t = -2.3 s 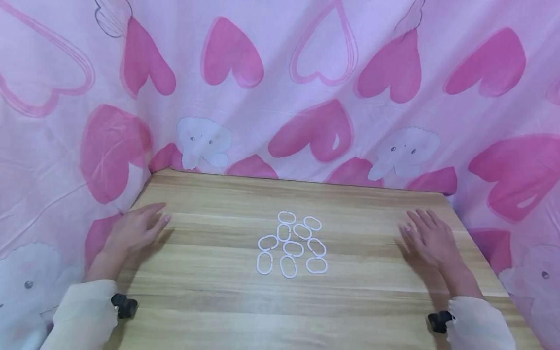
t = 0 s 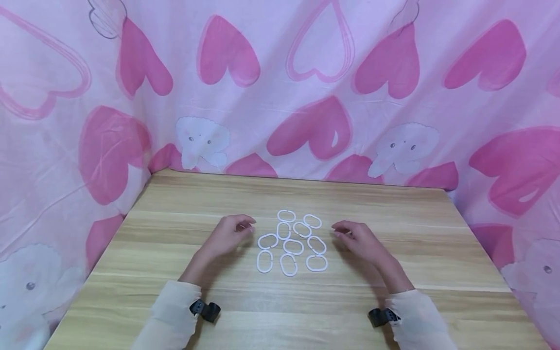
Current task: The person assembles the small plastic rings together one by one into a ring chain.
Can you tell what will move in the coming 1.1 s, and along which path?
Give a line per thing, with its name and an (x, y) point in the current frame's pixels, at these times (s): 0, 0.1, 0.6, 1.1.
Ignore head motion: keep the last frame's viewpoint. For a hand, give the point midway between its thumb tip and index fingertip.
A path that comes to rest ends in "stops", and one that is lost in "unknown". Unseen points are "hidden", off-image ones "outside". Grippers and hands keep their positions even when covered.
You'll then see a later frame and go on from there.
left hand: (254, 228) (255, 229) (262, 232) (267, 238)
right hand: (336, 233) (335, 233) (326, 238) (322, 242)

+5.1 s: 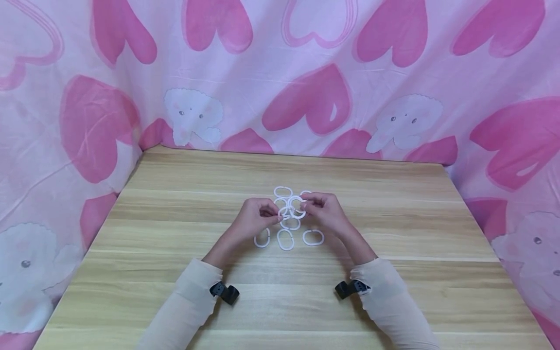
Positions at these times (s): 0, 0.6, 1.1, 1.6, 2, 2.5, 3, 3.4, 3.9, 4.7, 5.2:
white plastic oval ring: (286, 215) (291, 222) (289, 220) (283, 212) (266, 213) (255, 213) (252, 210) (248, 208) (238, 210) (240, 217) (249, 226)
white plastic oval ring: (297, 207) (294, 205) (291, 204) (284, 200) (267, 199) (256, 195) (252, 193) (249, 192) (242, 197) (246, 206) (254, 213)
white plastic oval ring: (262, 237) (262, 237) (262, 237) (262, 237) (262, 237) (262, 237) (262, 237) (262, 237) (266, 252) (270, 252) (272, 218)
left hand: (282, 219) (287, 225) (287, 214) (278, 208) (262, 206) (251, 202) (248, 200) (243, 199) (234, 201) (239, 207) (247, 215)
right hand: (302, 204) (301, 203) (299, 204) (296, 203) (288, 214) (268, 230) (260, 236) (258, 238) (265, 243) (268, 246) (277, 215)

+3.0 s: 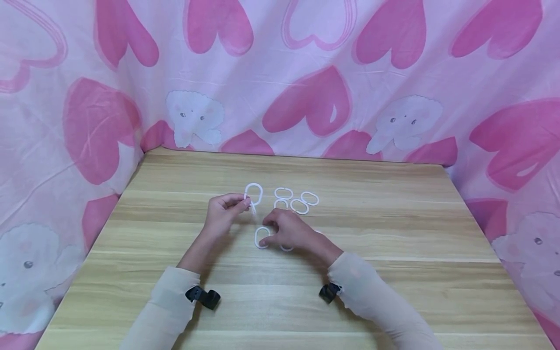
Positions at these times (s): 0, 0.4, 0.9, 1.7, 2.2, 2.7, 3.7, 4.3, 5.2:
white plastic oval ring: (253, 211) (249, 209) (238, 211) (241, 218) (250, 227) (257, 233) (263, 238) stops
white plastic oval ring: (253, 193) (250, 193) (243, 198) (247, 206) (255, 214) (265, 223) (272, 228) (272, 229) (268, 230)
white plastic oval ring: (263, 237) (263, 238) (267, 252) (271, 252) (273, 218) (276, 212) (274, 215) (273, 216) (274, 222)
left hand: (248, 201) (244, 199) (235, 201) (240, 208) (248, 216) (259, 223) (267, 229) (267, 230) (262, 231)
right hand: (261, 236) (259, 239) (266, 244) (268, 246) (278, 216) (283, 213) (281, 216) (279, 218) (279, 222)

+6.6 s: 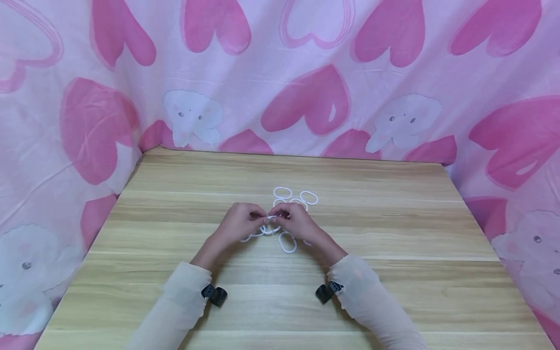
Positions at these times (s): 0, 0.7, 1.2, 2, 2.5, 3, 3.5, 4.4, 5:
right hand: (270, 220) (280, 212) (298, 210) (308, 217) (309, 217) (311, 218) (311, 232) (315, 241) (318, 237)

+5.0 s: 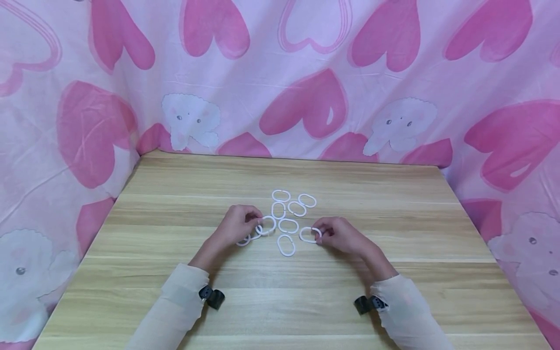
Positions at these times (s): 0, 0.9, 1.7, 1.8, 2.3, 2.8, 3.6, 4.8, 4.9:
white plastic oval ring: (311, 234) (310, 230) (306, 229) (305, 230) (297, 232) (287, 231) (279, 233) stops
right hand: (316, 240) (315, 228) (308, 222) (307, 222) (299, 226) (291, 226) (283, 226) (278, 225) (277, 224)

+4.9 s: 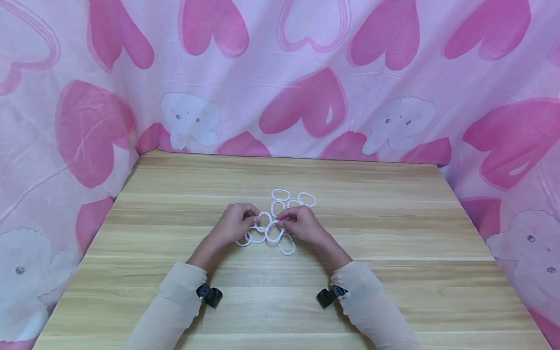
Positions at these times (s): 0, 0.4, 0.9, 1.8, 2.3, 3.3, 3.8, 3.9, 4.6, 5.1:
white plastic oval ring: (242, 239) (250, 243) (253, 245) stops
white plastic oval ring: (275, 231) (275, 224) (280, 218) stops
left hand: (260, 220) (262, 224) (264, 227) (270, 216) stops
right hand: (277, 223) (280, 218) (286, 213) (287, 213) (286, 213) (292, 214) (291, 232) (291, 237) (289, 248) (289, 251)

